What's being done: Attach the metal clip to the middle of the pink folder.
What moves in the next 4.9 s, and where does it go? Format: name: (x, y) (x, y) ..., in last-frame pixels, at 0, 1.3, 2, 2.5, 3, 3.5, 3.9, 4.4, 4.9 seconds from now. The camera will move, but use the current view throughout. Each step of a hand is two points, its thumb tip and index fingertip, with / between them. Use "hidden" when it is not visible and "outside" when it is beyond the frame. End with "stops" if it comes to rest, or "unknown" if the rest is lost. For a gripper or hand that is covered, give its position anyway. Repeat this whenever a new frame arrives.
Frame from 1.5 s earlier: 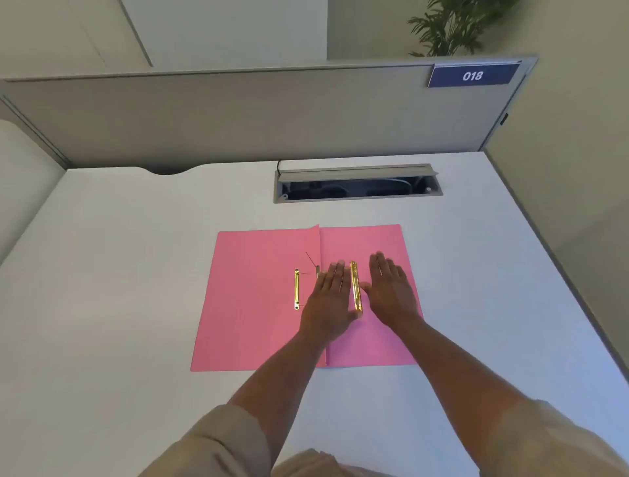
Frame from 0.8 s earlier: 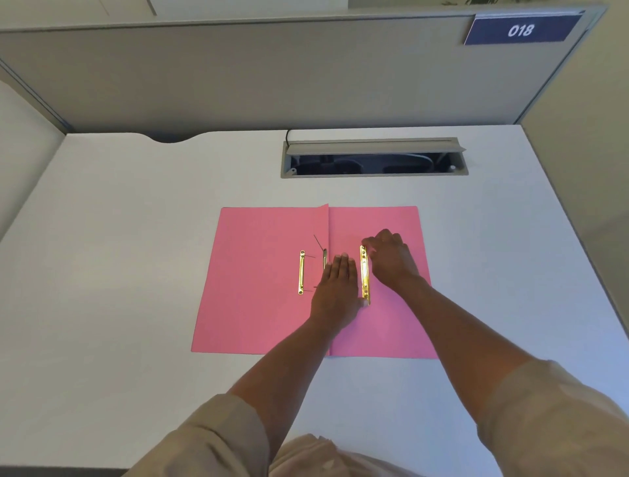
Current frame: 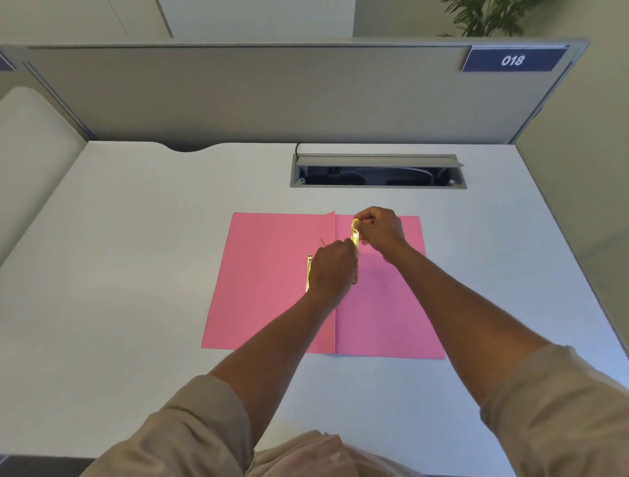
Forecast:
gold metal clip bar: (355, 249) (314, 260) stops
left hand: (348, 253)/(347, 256) (313, 254)/(317, 257) (317, 256)/(321, 258) stops
right hand: (355, 223)/(354, 221) (324, 248)/(321, 246) (332, 255)/(331, 249) (327, 292)/(322, 290) (325, 281)/(317, 280) (327, 284)/(319, 282) (326, 288)/(316, 287) stops

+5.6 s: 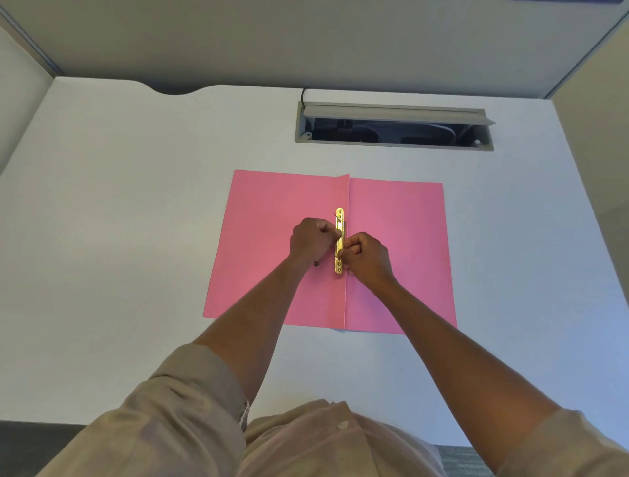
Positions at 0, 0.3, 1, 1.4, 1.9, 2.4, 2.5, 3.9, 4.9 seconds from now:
left hand: (338, 233)/(339, 237) (340, 239)/(342, 232) (342, 247)/(348, 236) (341, 247)/(345, 229) (341, 246)/(344, 231) (341, 247)/(342, 235) (341, 247)/(340, 236) (339, 256)/(341, 236) (343, 263)/(340, 236)
right hand: (344, 254)/(346, 249) (349, 255)/(350, 248) (349, 222)/(347, 217) (352, 218)/(351, 217) (350, 216)/(350, 218) (347, 215)/(348, 212) (348, 213)/(349, 211) (357, 273)/(347, 272) (350, 276)/(340, 274)

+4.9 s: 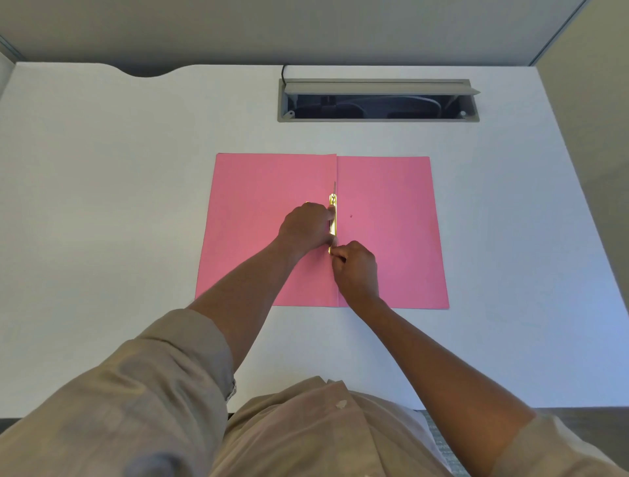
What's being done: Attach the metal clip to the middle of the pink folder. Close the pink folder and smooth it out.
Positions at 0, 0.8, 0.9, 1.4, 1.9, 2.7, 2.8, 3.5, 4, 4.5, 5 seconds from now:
pink folder: (323, 230) (323, 230) (323, 230) (323, 230) (323, 230) (323, 230) (323, 230) (323, 230) (328, 232) (324, 231) (349, 229)
left hand: (333, 242)/(329, 216) (334, 242)/(329, 218) (333, 241)/(329, 218) (334, 241)/(329, 218) (334, 241)/(327, 219) (335, 239)/(330, 212) (335, 238)/(331, 211) (233, 220)/(221, 206) (210, 215)/(207, 205) (195, 191)/(202, 186) (266, 131)/(267, 133)
right hand: (340, 254)/(330, 253) (331, 260)/(328, 260) (331, 260)/(329, 263) (340, 263)/(335, 268) (362, 247)/(368, 236) (358, 226)/(378, 198) stops

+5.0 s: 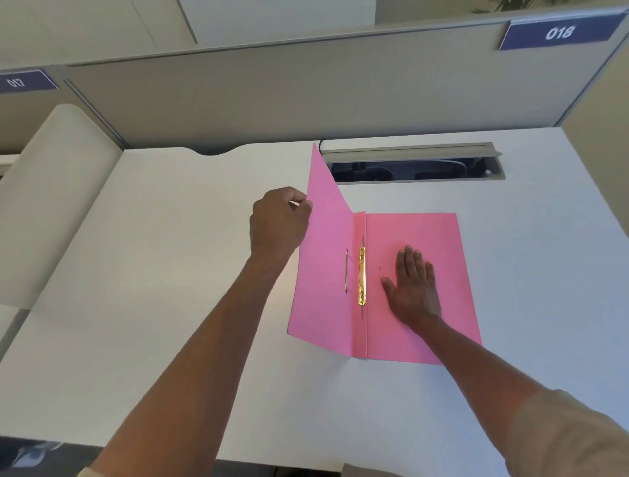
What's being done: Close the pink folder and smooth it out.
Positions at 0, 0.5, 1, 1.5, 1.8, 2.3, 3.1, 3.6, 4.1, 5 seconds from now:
pink folder: (374, 280) (416, 284) (433, 280) (420, 285) (409, 284) (409, 284) (407, 286) (400, 285) (345, 264) (271, 211)
left hand: (303, 198)/(303, 199) (380, 194)/(378, 195) (460, 230)/(462, 239) (475, 267)/(474, 268) (470, 276)/(465, 254) (463, 287)/(461, 270) (372, 280)/(351, 255) (360, 280)/(343, 253) (297, 264)/(280, 238) (235, 212)/(223, 195)
right hand: (387, 278)/(406, 252) (430, 277)/(445, 252) (481, 280)/(494, 258) (491, 278)/(498, 258) (489, 281)/(500, 258) (487, 282)/(499, 260) (457, 289)/(466, 273) (454, 291)/(456, 282) (386, 255)/(388, 239) (305, 202)/(310, 185)

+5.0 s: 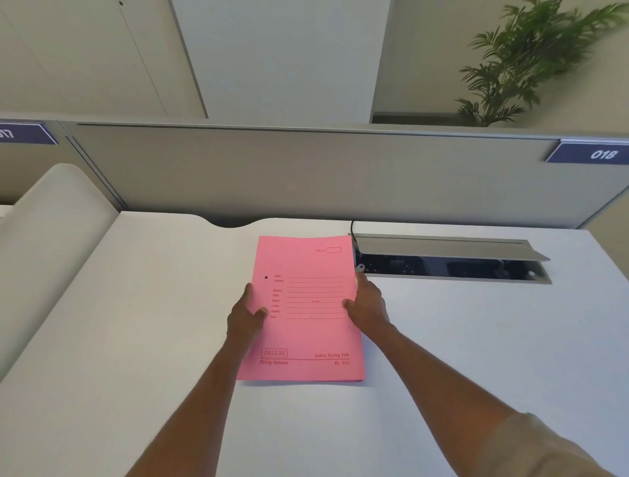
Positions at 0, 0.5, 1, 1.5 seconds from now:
pink folder: (304, 307) (305, 293) stops
left hand: (263, 309)/(247, 285) (264, 291)/(248, 272) (301, 284)/(297, 260) (299, 289)/(293, 267)
right hand: (347, 302)/(351, 281) (344, 291)/(347, 279) (320, 291)/(333, 265) (320, 294)/(332, 268)

